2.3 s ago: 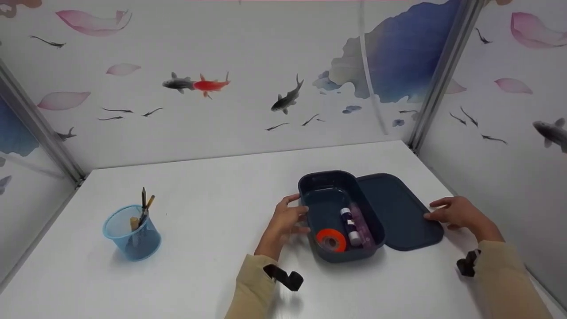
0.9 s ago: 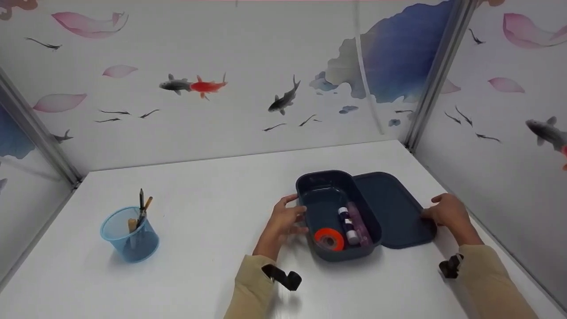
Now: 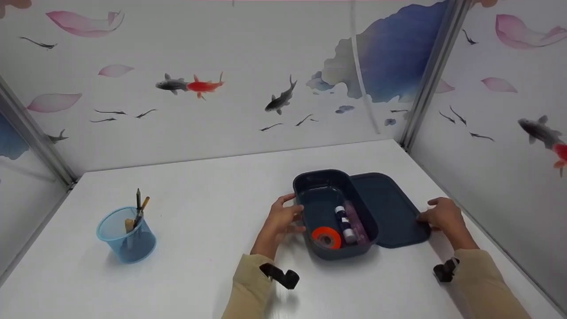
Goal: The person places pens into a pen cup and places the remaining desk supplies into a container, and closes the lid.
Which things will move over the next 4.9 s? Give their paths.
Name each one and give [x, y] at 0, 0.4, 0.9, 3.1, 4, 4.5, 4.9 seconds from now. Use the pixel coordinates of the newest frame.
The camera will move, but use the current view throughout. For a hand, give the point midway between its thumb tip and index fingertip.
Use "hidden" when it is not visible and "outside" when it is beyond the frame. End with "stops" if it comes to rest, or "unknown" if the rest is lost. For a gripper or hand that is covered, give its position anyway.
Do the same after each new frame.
dark blue container lid: [388, 210] [388, 210] [388, 210] [400, 170] [352, 161] [337, 165] [339, 166]
right hand: [428, 212] [432, 210] [428, 210] [438, 180] [391, 169] [376, 171] [378, 172]

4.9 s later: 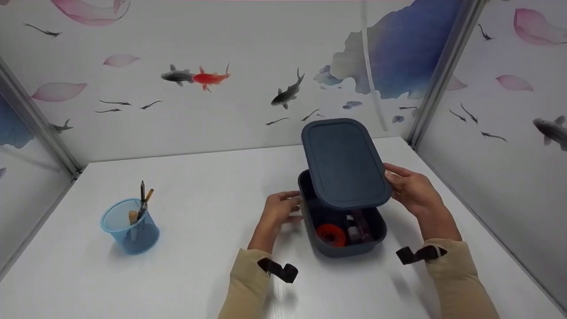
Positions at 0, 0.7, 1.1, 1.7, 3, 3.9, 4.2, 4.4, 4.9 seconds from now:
dark blue container lid: [346, 163] [336, 171] [337, 179] [336, 188] [341, 201] [341, 206] [341, 206] [341, 205] hidden
left hand: [305, 196] [305, 180] [305, 182] [306, 186] [309, 199] stops
right hand: [386, 170] [377, 173] [376, 178] [374, 185] [371, 195] [372, 203] [371, 201] [371, 197] unknown

